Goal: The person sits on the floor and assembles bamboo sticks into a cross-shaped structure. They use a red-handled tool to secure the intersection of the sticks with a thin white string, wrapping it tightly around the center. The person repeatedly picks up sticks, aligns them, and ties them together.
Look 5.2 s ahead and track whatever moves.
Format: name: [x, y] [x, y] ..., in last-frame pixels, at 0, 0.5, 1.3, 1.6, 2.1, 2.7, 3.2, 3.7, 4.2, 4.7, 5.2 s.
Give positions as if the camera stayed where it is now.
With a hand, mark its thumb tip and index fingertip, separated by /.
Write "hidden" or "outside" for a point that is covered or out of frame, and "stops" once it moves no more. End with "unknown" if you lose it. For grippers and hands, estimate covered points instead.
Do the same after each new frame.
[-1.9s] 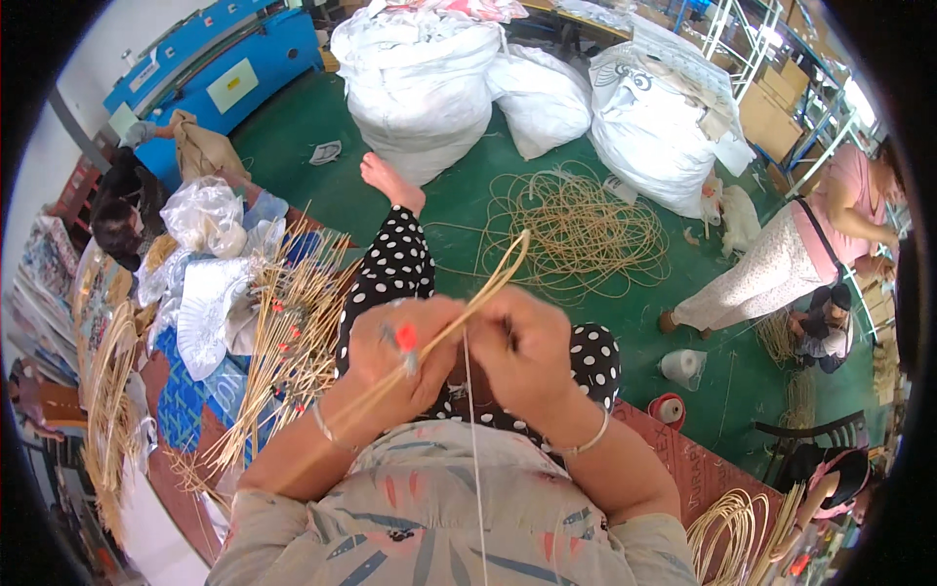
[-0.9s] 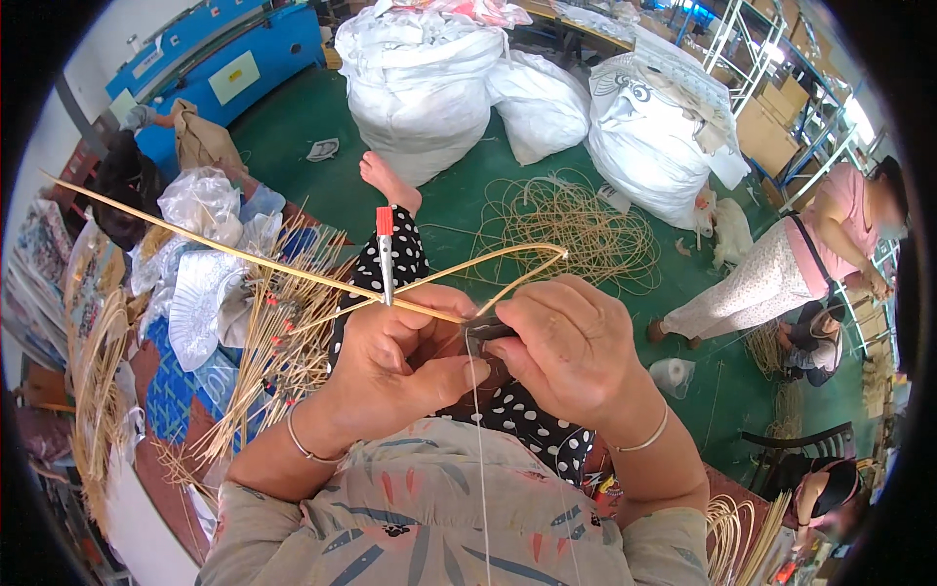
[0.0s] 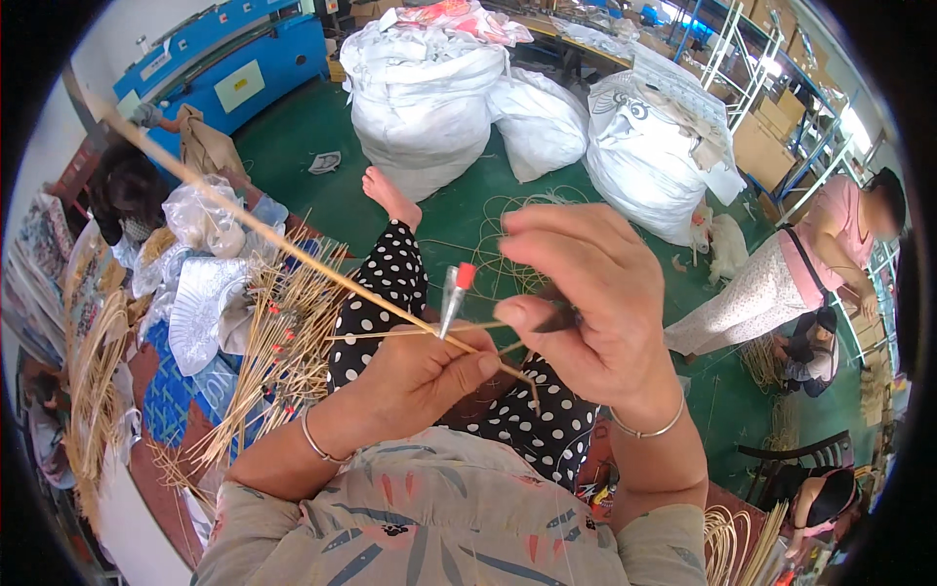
bamboo stick frame with loop: [447, 338] [420, 334] [414, 426] [408, 442] [391, 422] [382, 369] [364, 361] [366, 382] [320, 373] [297, 373] [152, 417]
black thread snips: [556, 315] [557, 307] [518, 364] [506, 363] [485, 360] [460, 356] [459, 379] hidden hidden hidden hidden
red-tipped metal clip: [455, 297] [416, 292] [397, 415] [388, 432] hidden hidden hidden hidden hidden hidden hidden
small silver clip: hidden hidden hidden hidden hidden [441, 402] [421, 357] [431, 359] [366, 346] [366, 350] hidden
left hand: [492, 358]/[487, 363] [462, 355]/[466, 360] [397, 399]/[389, 391] [391, 420]/[380, 409] [309, 390]/[299, 398] [283, 407]/[269, 377] [293, 397]/[289, 389] [307, 421]/[300, 421] [284, 430]/[280, 430] [270, 425]/[271, 427] [169, 429]/[172, 431]
right hand: [506, 311]/[512, 252] [530, 302]/[514, 300] [482, 394]/[475, 371] [468, 459]/[448, 433] [446, 437]/[438, 424] [444, 395]/[435, 387] [457, 368]/[431, 368] [443, 356]/[439, 365] [383, 365]/[379, 348] [379, 353]/[384, 344] [368, 403]/[356, 384]

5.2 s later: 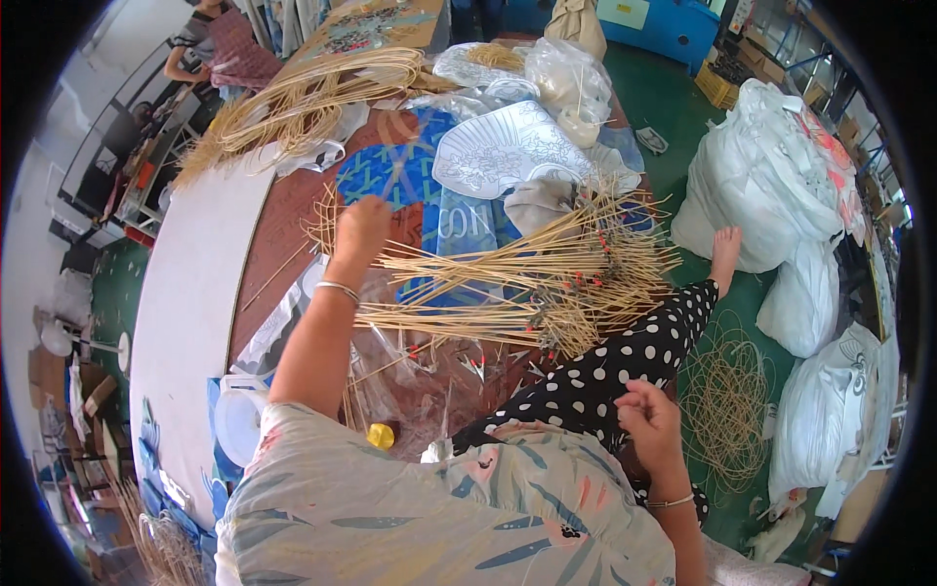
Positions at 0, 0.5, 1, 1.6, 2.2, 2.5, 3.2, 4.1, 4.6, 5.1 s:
bamboo stick frame with loop: hidden hidden hidden hidden hidden hidden [660, 250] [769, 473] [742, 498] [770, 467]
black thread snips: hidden hidden hidden hidden hidden hidden hidden [805, 519] [818, 467] [823, 487]
black-tipped metal clip: hidden hidden hidden hidden hidden hidden [615, 257] [761, 451] [737, 466] [780, 445]
small silver clip: hidden hidden hidden hidden hidden hidden hidden [795, 477] [761, 516] [771, 505]
left hand: [386, 210]/[383, 213] [429, 231]/[417, 224] [484, 244]/[480, 234] [486, 240]/[486, 232] [503, 274]/[500, 272] [530, 303]/[542, 285] [620, 269]/[624, 264] [760, 469]/[755, 464] [735, 480]/[725, 483] [758, 461]/[776, 442]
right hand: [622, 412]/[627, 388] [637, 427]/[639, 418] [635, 447]/[641, 437] [631, 463]/[633, 458] [628, 471]/[632, 463] [626, 474]/[630, 466] [640, 464]/[642, 459] [812, 487]/[836, 478] [800, 462]/[804, 461] [813, 472]/[815, 468]

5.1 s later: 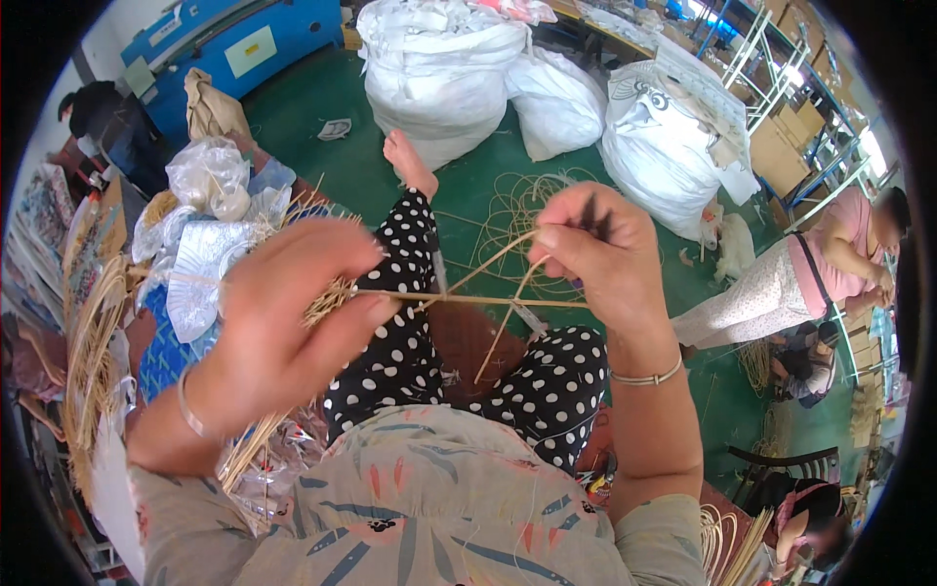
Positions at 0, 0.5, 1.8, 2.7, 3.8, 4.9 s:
bamboo stick frame with loop: [461, 299] [480, 338] [458, 436] [456, 376] [454, 473] [480, 300]
black thread snips: [591, 223] [654, 251] [492, 353] [534, 423] [456, 376] [547, 400]
black-tipped metal clip: [439, 274] [463, 296] [496, 405] [446, 349] [492, 459] [462, 275]
small silver clip: [530, 318] [549, 342] hidden hidden hidden hidden
thin white string: hidden hidden [469, 502] [453, 476] [452, 521] [512, 319]
left hand: [388, 330]/[375, 298] [459, 369]/[447, 347] [448, 439]/[449, 426] [426, 387]/[427, 373] [438, 470]/[448, 462] [454, 327]/[450, 311]
right hand: [545, 232]/[547, 224] [603, 250]/[609, 239] [465, 394]/[466, 387] [466, 432]/[457, 398] [459, 434]/[456, 431] [514, 366]/[484, 398]

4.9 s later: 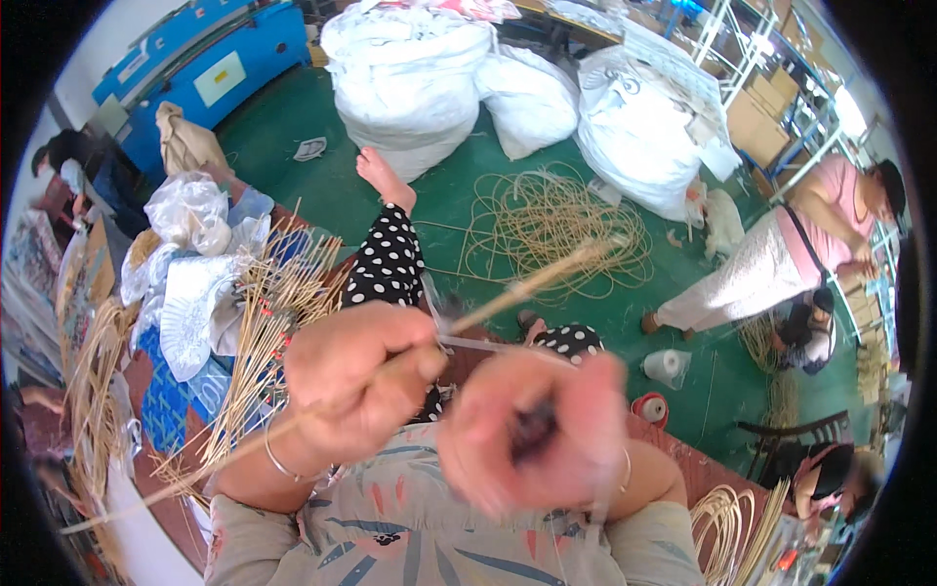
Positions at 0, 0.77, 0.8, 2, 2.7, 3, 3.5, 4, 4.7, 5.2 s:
bamboo stick frame with loop: [457, 328] [445, 319] [443, 316] [456, 474] [402, 325] [419, 339] [436, 335] [439, 317] [385, 346] [435, 288]
black thread snips: [533, 429] [486, 336] [484, 333] [528, 525] [452, 449] [493, 383] [479, 358] [466, 330] [525, 309] [547, 277]
black-tipped metal clip: [435, 305] [424, 302] [425, 299] [450, 532] [375, 309] [383, 329] [391, 317] [401, 296] [323, 333] [408, 274]
small silver clip: hidden hidden hidden [543, 365] [473, 262] [489, 263] [516, 272] [509, 268] [461, 317] [508, 263]
thin white string: [490, 347] [468, 456] [468, 458] [458, 517] [432, 470] [441, 473] [447, 481] [469, 493] hidden hidden
left hand: [433, 358]/[427, 343] [431, 344]/[421, 335] [429, 341]/[418, 332] [413, 491]/[407, 480] [397, 368]/[385, 330] [424, 404]/[399, 350] [428, 392]/[420, 350] [423, 359]/[420, 321] [324, 388]/[343, 341] [392, 386]/[399, 332]
right hand: [494, 399]/[469, 431] [438, 340]/[442, 339] [437, 341]/[443, 342] [443, 484]/[444, 465] [440, 481]/[433, 478] [469, 413]/[479, 360] [463, 374]/[493, 333] [459, 345]/[483, 314] [478, 334]/[470, 291] [519, 259]/[504, 259]

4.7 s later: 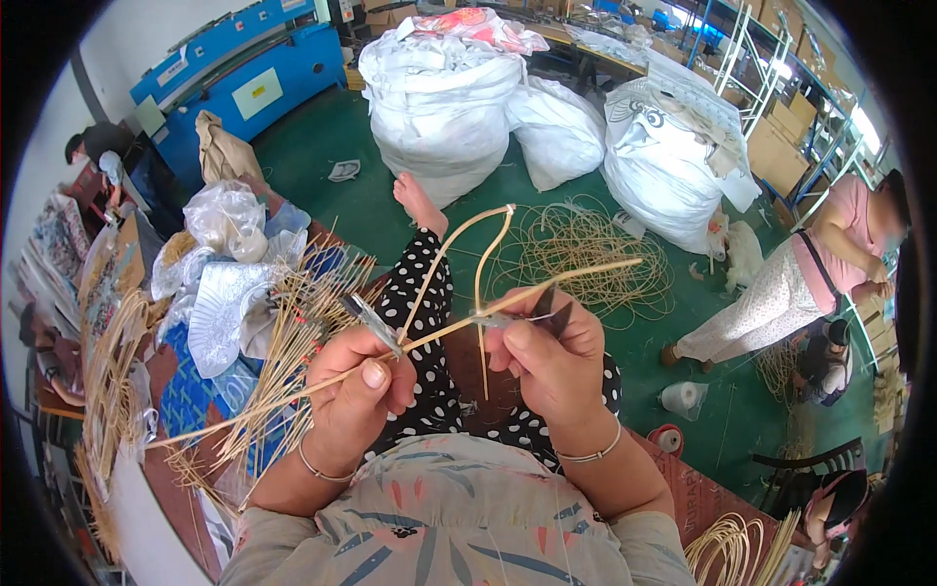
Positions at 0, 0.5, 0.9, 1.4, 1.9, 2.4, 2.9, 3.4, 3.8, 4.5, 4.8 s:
bamboo stick frame with loop: [427, 338] [471, 298] [479, 247] [436, 317] [419, 338] [325, 339] [292, 349] [333, 420] [392, 499] [389, 401] [388, 396]
black thread snips: [548, 315] [568, 291] [578, 275] [546, 327] [529, 343] [486, 332] [501, 364] [522, 410] [546, 462] [517, 389] [508, 367]
black-tipped metal clip: [375, 324] [448, 284] [464, 215] [409, 285] [386, 304] [303, 309] [255, 317] [305, 387] [379, 468] [285, 344] [279, 351]
small silver clip: [493, 319] [535, 278] [552, 248] [514, 309] [481, 315] [452, 319] hidden hidden hidden hidden hidden
left hand: [371, 370]/[390, 333] [427, 379]/[436, 334] [460, 381]/[439, 348] [477, 347]/[483, 317] [449, 343]/[463, 333] [361, 333]/[391, 338] [330, 343]/[346, 359] [434, 467]/[447, 455] [457, 465]/[479, 448] [432, 420]/[449, 406] [435, 409]/[447, 393]
right hand: [508, 334]/[503, 298] [545, 275]/[532, 275] [568, 256]/[543, 251] [533, 322]/[506, 299] [511, 336]/[486, 314] [460, 333]/[448, 331] [382, 353]/[373, 339] [586, 567]/[469, 554] [482, 399]/[487, 376] [456, 396]/[457, 382] [452, 390]/[454, 375]

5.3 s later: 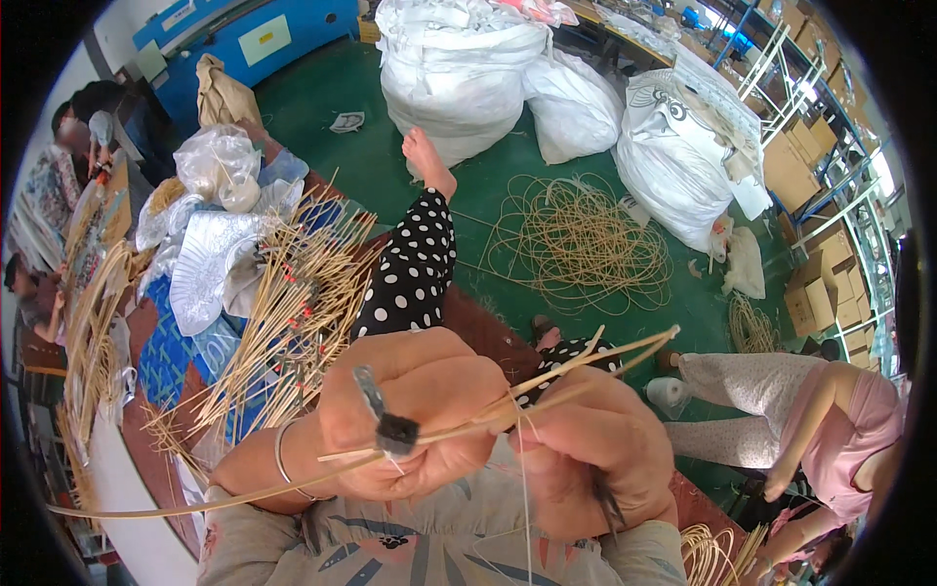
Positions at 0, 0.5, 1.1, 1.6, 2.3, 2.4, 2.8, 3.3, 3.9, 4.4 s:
bamboo stick frame with loop: [447, 432] [428, 397] [433, 407] [395, 418] [420, 267] [471, 310] [510, 505] [462, 326] [507, 519] [458, 341]
black thread snips: [606, 501] [560, 377] [569, 351] [535, 359] [542, 470] [595, 411] [561, 377] [531, 348] stops
black-tipped metal clip: [384, 418] [348, 323] [340, 361] [274, 392] [407, 319] [420, 312] [411, 324] [401, 338] [397, 343] [393, 347]
thin white string: [526, 498] [502, 497] [515, 506] [483, 507] [443, 396] [459, 421] [546, 549] [489, 460] [561, 551] [487, 463]
left hand: [495, 409]/[501, 401] [483, 420]/[487, 414] [488, 418]/[495, 398] [464, 418]/[470, 405] [380, 288]/[389, 293] [477, 321]/[486, 320] [505, 529]/[498, 477] [479, 333]/[485, 325] [498, 490]/[479, 485] [477, 340]/[482, 336]
right hand: [503, 448]/[526, 419] [498, 396]/[503, 359] [498, 395]/[504, 379] [494, 392]/[477, 376] [514, 496]/[526, 464] [526, 469]/[525, 431] [505, 563]/[544, 496] [484, 345]/[497, 344] [519, 551]/[544, 517] [484, 346]/[501, 341]

